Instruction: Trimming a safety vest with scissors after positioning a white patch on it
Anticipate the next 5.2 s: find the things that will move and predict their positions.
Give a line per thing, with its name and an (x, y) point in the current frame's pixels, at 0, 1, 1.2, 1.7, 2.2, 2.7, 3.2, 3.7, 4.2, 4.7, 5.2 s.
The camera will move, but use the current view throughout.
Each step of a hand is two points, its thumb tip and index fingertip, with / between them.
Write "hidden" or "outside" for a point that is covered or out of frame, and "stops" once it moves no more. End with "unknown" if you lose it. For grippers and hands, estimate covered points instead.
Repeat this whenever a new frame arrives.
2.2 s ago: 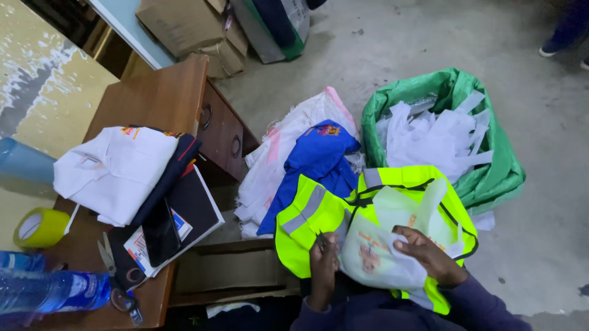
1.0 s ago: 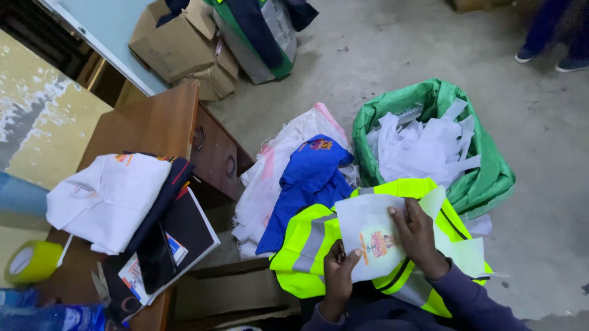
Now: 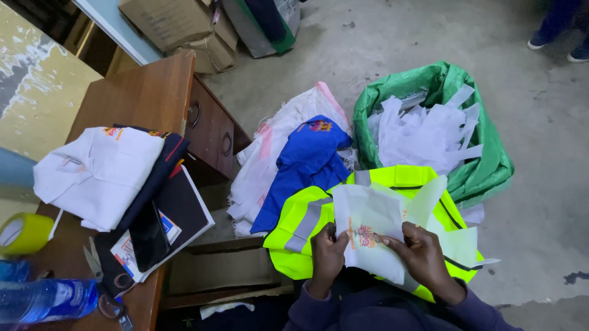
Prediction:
yellow safety vest: (368, 230) (370, 225) (365, 224) (360, 227) (365, 224) (365, 225) (367, 215) (365, 219) (368, 224) (356, 219) (360, 219)
white backing patch with logo: (370, 232) (402, 226) (403, 228) (414, 233) (410, 223) (409, 221) (411, 219) (396, 220) (363, 246) (383, 226) (376, 238)
small red thread snips: hidden hidden hidden hidden hidden (399, 234) (393, 227) (353, 227) (335, 234) (112, 306) (122, 255)
torn white backing strip: hidden hidden hidden hidden (506, 229) (435, 194) (419, 162) hidden hidden hidden hidden
left hand: (346, 232)/(336, 243) (396, 231)/(395, 220) (402, 239)/(398, 229) (412, 244)/(406, 234) (411, 240)/(407, 234) (415, 246)/(411, 239) (412, 234)/(406, 234) (369, 227)/(366, 231) (344, 236)/(341, 248) (127, 308)/(111, 314) (85, 268)/(87, 273)
right hand: (383, 240)/(407, 251) (404, 245)/(404, 234) (404, 247)/(406, 239) (413, 249)/(418, 249) (474, 230)/(477, 224) (431, 190)/(433, 190) (436, 132)/(443, 133) (424, 193)/(421, 194) (362, 256)/(358, 249) (380, 223)/(382, 232) (374, 244)/(372, 247)

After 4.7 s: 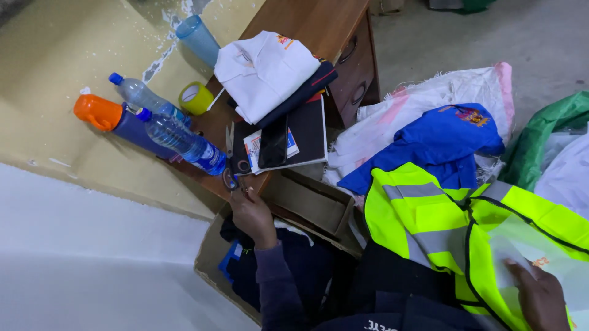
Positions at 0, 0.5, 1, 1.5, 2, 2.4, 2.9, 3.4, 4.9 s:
yellow safety vest: (479, 239) (481, 241) (489, 247) (514, 261) (514, 260) (511, 257) (510, 254) (518, 256) (504, 255)
white backing patch with logo: (511, 265) (490, 270) (506, 267) (553, 268) (537, 267) (532, 263) (538, 261) (569, 259) (494, 258)
large black-handled scissors: (230, 156) (230, 156) (231, 151) (328, 200) (486, 280) (478, 255) (470, 243) (456, 280) (464, 262)
small red thread snips: (241, 184) (257, 151) stops
left hand: (250, 191)/(240, 189) (235, 147)/(234, 151) (241, 162)/(232, 168) unknown
right hand: (510, 260)/(503, 270) (484, 274)/(477, 275) (506, 269)/(497, 270) (551, 269)/(537, 273) (536, 271)/(527, 254) (532, 266)/(524, 254) (532, 263)/(526, 261) (570, 263)/(560, 264) (491, 265)/(477, 258)

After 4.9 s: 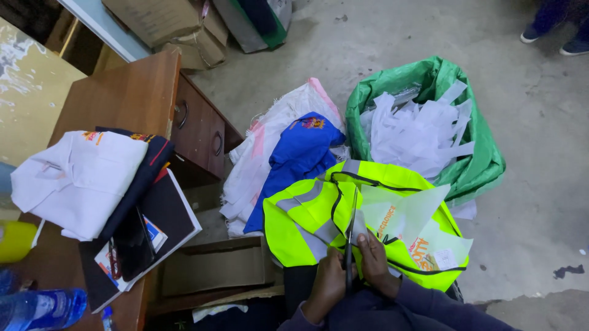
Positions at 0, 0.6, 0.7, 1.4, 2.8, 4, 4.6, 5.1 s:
yellow safety vest: (364, 221) (372, 226) (371, 228) (361, 230) (368, 230) (370, 234) (370, 229) (370, 224)
white backing patch with logo: (360, 227) (332, 270) (335, 275) (343, 283) (356, 228) (366, 219) (362, 217) (372, 224)
large black-handled scissors: (349, 241) (333, 195) (357, 194) (333, 234) (327, 216) (318, 208) (325, 210) (373, 222)
left hand: (353, 267)/(342, 259) (345, 214)/(334, 204) (367, 216)/(357, 207) (340, 254)/(332, 246) (350, 217)/(332, 218) (345, 223)/(329, 221) (354, 228)/(341, 219) (344, 234)/(345, 227)
right hand: (361, 234)/(351, 233) (337, 287)/(348, 291) (338, 283)/(347, 288) (378, 280)/(388, 286) (375, 256)/(378, 249) (388, 222)/(386, 219) (369, 233)/(380, 233) (392, 225)/(389, 237)

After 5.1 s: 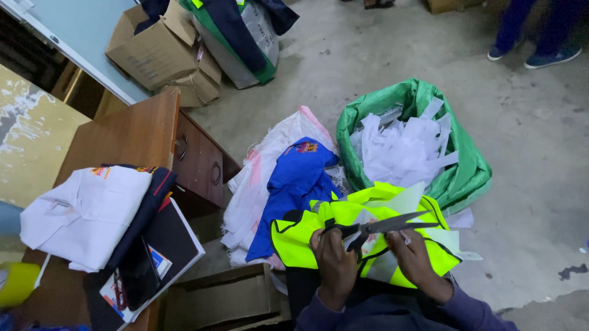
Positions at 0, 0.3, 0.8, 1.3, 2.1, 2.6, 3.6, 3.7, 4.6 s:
white backing patch with logo: (368, 232) (372, 235) (386, 231) (400, 220) (394, 235) (393, 237) hidden hidden (409, 234)
large black-handled scissors: (368, 229) (384, 247) (341, 222) (359, 272) (359, 263) (358, 262) (356, 256) (359, 255) (364, 234)
left hand: (343, 244)/(342, 236) (356, 251)/(357, 246) (363, 252)/(353, 238) (340, 308)/(336, 297) (351, 296)/(343, 276) (349, 291)/(342, 277) (348, 288)/(339, 268) (346, 289)/(338, 269) (380, 263)/(374, 248)
right hand: (387, 231)/(386, 244) (375, 244)/(383, 244) (382, 237)/(377, 234) (393, 222)/(388, 216) (384, 243)/(385, 220) (383, 249)/(387, 220) (379, 256)/(375, 257) (379, 255)/(375, 256) (404, 239)/(400, 229)

